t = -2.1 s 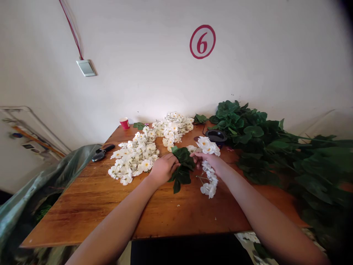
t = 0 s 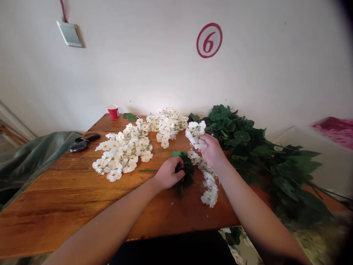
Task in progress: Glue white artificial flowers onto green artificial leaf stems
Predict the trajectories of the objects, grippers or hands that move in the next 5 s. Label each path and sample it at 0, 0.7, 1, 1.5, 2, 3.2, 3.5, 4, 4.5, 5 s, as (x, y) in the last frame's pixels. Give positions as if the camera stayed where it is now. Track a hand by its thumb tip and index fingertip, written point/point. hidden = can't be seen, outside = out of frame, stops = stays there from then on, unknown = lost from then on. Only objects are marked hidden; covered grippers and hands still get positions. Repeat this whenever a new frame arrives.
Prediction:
small white flower sprig: (195, 134) (191, 146) (192, 147) (191, 149) (187, 148) (191, 154) (192, 154) (191, 155) (190, 159) (194, 155)
left hand: (182, 173)/(181, 170) (186, 156)/(184, 161) (187, 159)/(188, 158) (184, 152)/(180, 154) (184, 149)/(182, 160) (188, 161)/(184, 170) (188, 158)/(185, 169) (188, 158)/(186, 164) (188, 156)/(184, 170) (188, 158)/(187, 163)
right hand: (199, 137)/(198, 138) (195, 146)/(200, 150) (196, 146)/(200, 151) (196, 148)/(199, 152) (197, 143)/(194, 139) (189, 162)/(186, 148) (189, 153)/(189, 149) (189, 152)/(188, 148) (185, 164)/(179, 153) (188, 154)/(188, 151)

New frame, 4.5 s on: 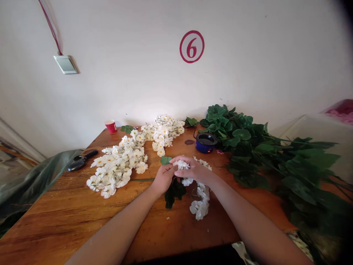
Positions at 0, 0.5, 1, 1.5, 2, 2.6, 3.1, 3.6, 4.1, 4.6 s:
left hand: (180, 165)/(178, 179) (180, 167)/(181, 171) (185, 173)/(184, 165) (185, 174)/(181, 175) (183, 170)/(179, 177) (184, 172)/(177, 180) (190, 183)/(178, 181) (188, 182)/(180, 179) (181, 175)/(176, 171) (179, 172)/(175, 173)
right hand: (176, 174)/(170, 162) (179, 162)/(179, 159) (177, 159)/(178, 161) (177, 158)/(171, 159) (176, 160)/(177, 161) (180, 155)/(186, 163) (181, 155)/(186, 163) (179, 155)/(179, 161) (181, 153)/(181, 163) (179, 156)/(181, 164)

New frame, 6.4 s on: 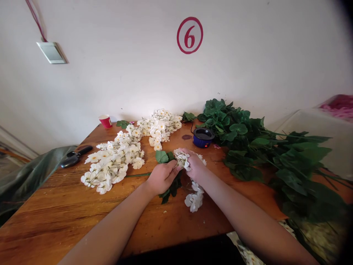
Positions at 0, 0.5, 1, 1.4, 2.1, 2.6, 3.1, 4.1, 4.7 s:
small white flower sprig: (182, 160) (181, 161) (181, 159) (181, 160) (182, 160) (182, 160) (181, 161) (182, 166) (174, 160)
left hand: (180, 168)/(174, 174) (181, 168)/(176, 176) (183, 166)/(172, 173) (180, 165)/(175, 157) (177, 163)/(178, 162) (176, 165)/(175, 167) (178, 164)/(175, 169) (182, 168)/(176, 152) (172, 158)/(169, 150)

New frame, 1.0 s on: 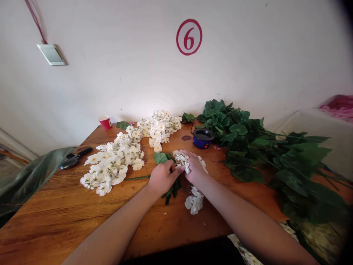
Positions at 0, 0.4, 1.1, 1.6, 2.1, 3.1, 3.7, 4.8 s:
small white flower sprig: (181, 160) (181, 161) (182, 161) (182, 161) (182, 162) (182, 168) (174, 161) (173, 161)
left hand: (183, 167)/(172, 174) (180, 167)/(175, 158) (177, 164)/(178, 163) (176, 166)/(175, 168) (178, 165)/(175, 170) (182, 169)/(176, 153) (172, 159)/(169, 151) (173, 160)/(171, 151)

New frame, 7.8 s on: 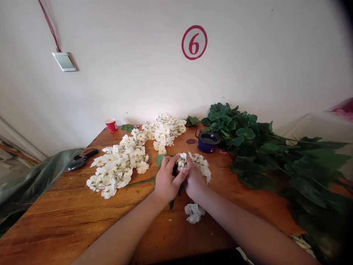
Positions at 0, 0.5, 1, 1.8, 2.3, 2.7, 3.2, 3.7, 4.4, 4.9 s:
left hand: (185, 169)/(181, 159) (184, 168)/(182, 156) (184, 167)/(182, 171) (184, 167)/(183, 162) (179, 164)/(180, 166) (183, 168)/(185, 166) (183, 168)/(178, 153) (184, 168)/(185, 161) (185, 169)/(184, 164) (185, 174)/(181, 163)
right hand: (184, 156)/(181, 162) (179, 161)/(183, 166) (185, 156)/(185, 171) (186, 157)/(176, 163) (182, 158)/(173, 165) unknown

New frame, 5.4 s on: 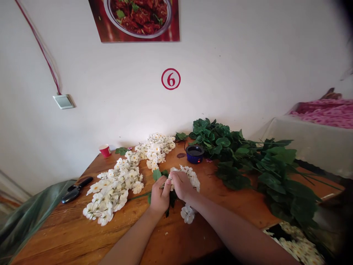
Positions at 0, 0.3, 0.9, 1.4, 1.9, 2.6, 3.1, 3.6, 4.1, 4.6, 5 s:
small white flower sprig: (172, 177) (173, 178) (190, 145) (195, 144) (195, 146) (192, 150) (184, 169) (182, 175) stops
left hand: (169, 180)/(168, 191) (170, 180)/(171, 193) (175, 181)/(174, 189) (173, 182)/(174, 192) (173, 183)/(173, 192) (170, 191)/(175, 189) (166, 190)/(170, 192) (173, 185)/(172, 187) stops
right hand: (172, 173)/(176, 184) (172, 170)/(175, 183) (185, 137)/(194, 146) (191, 140)/(198, 143) (193, 142)/(198, 144) (191, 141)/(196, 150) (184, 161)/(189, 168) (182, 165)/(188, 175) (181, 168)/(186, 178) (183, 167)/(188, 175) (184, 167)/(189, 174)

